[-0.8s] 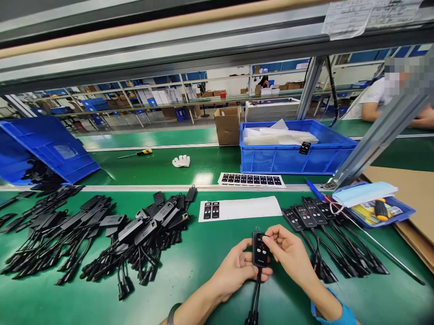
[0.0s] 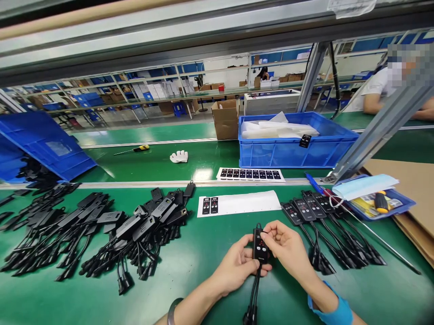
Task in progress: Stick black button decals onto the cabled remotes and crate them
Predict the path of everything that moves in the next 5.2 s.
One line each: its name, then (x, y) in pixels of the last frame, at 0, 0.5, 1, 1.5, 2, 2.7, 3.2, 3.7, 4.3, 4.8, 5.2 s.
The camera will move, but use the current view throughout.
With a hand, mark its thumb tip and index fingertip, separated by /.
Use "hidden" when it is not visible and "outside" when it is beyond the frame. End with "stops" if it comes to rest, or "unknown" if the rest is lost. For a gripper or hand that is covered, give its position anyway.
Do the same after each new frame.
black button decal: (262, 246) (261, 245) (253, 238) (251, 229) hidden hidden hidden hidden hidden hidden hidden
black button decal: (214, 205) (214, 205) (214, 205) (214, 205) (214, 205) (217, 211) (229, 206) (253, 220) (266, 225) (255, 243) (256, 244)
black cabled remote: (260, 246) (259, 246) (253, 239) (251, 230) hidden hidden hidden hidden hidden hidden hidden
black cabled remote: hidden hidden hidden hidden hidden hidden hidden (149, 203) (243, 235) (254, 245) (255, 245)
white decal backing sheet: (239, 203) (239, 203) (239, 203) (239, 203) (239, 203) (239, 203) (224, 211) (231, 213) stops
left hand: (267, 261)/(263, 242) (267, 264)/(262, 243) (249, 234)/(255, 233) (247, 229)/(252, 222) (250, 235)/(242, 213) (255, 242)/(248, 215) (203, 215)/(209, 201) (159, 198)/(146, 196) (252, 245)/(250, 231) (262, 269)/(261, 235) (262, 263)/(260, 234)
right hand: (260, 232)/(264, 235) (261, 231)/(267, 220) (250, 250)/(250, 219) (255, 240)/(251, 218) (265, 210)/(259, 203) (219, 212)/(219, 205) (238, 204)/(238, 206) (263, 222)/(264, 220) (279, 217)/(277, 218) (255, 230)/(258, 233) (254, 231)/(258, 233)

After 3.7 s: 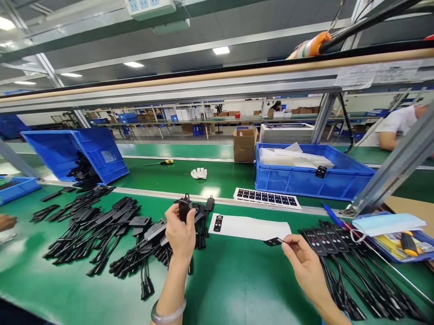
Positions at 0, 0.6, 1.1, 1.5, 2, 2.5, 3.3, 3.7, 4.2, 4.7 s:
black button decal: (273, 242) (287, 247) (276, 264) (277, 266) (276, 267) (266, 255) hidden hidden hidden hidden
black button decal: (218, 223) (218, 223) (218, 223) (218, 223) (218, 223) (218, 223) (218, 223) (218, 223) (218, 223) (219, 238)
black cabled remote: (184, 211) (264, 255) (274, 267) (275, 268) (275, 268) (265, 257) (334, 234) hidden hidden hidden
left hand: (193, 207)/(181, 205) (273, 265)/(269, 253) (284, 293)/(281, 259) (285, 286)/(280, 257) (284, 288)/(281, 259) (264, 250)/(270, 247) (263, 257)/(257, 235) (276, 277)/(265, 244) (277, 275)/(267, 242) (263, 254)/(267, 244)
right hand: (284, 244)/(284, 243) (300, 241)/(298, 243) (275, 251)/(278, 256) (275, 252)/(278, 256) (275, 252)/(279, 247) (265, 266)/(262, 238) (332, 235)/(335, 233) (282, 228)/(277, 221) (227, 232)/(225, 228) (227, 225)/(229, 230)

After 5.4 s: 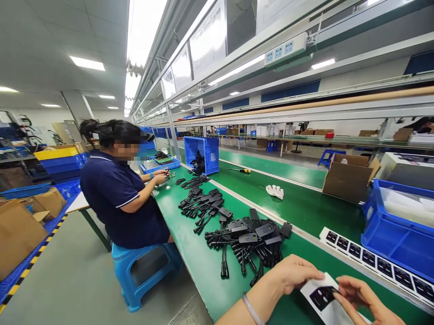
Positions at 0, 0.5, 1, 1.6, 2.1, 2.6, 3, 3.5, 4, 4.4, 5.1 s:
black cabled remote: hidden hidden (299, 224) outside outside outside outside outside outside outside outside
white decal backing sheet: (336, 314) (354, 319) (377, 324) (377, 324) (377, 324) (377, 324) (377, 324) (377, 324) (377, 324) (364, 314) outside
left hand: (328, 279)/(320, 281) (306, 265)/(304, 260) (306, 230)/(302, 222) outside outside outside outside outside outside outside outside

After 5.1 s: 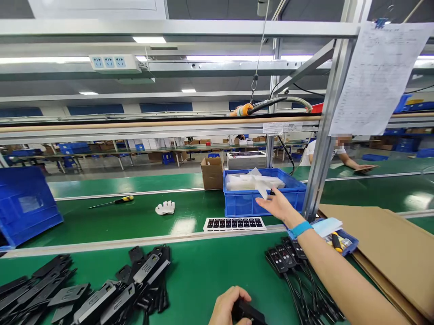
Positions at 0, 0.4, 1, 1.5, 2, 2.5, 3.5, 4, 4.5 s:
black cabled remote: (248, 312) outside outside outside outside outside outside hidden hidden
bunch of black remotes with button decals: (292, 265) (289, 261) (269, 290) outside (266, 323) outside outside (272, 308) (303, 288)
left hand: outside/(249, 306) outside outside/(262, 324) outside/(266, 300) outside/(265, 294) outside/(264, 293) outside/(258, 288) unknown
right hand: (263, 190)/(258, 196) (277, 279)/(268, 256) (282, 320)/(273, 296) (278, 306)/(273, 302) (288, 282)/(282, 277) (286, 277)/(289, 266) (270, 288)/(258, 279) (254, 323)/(257, 279) outside/(281, 268)

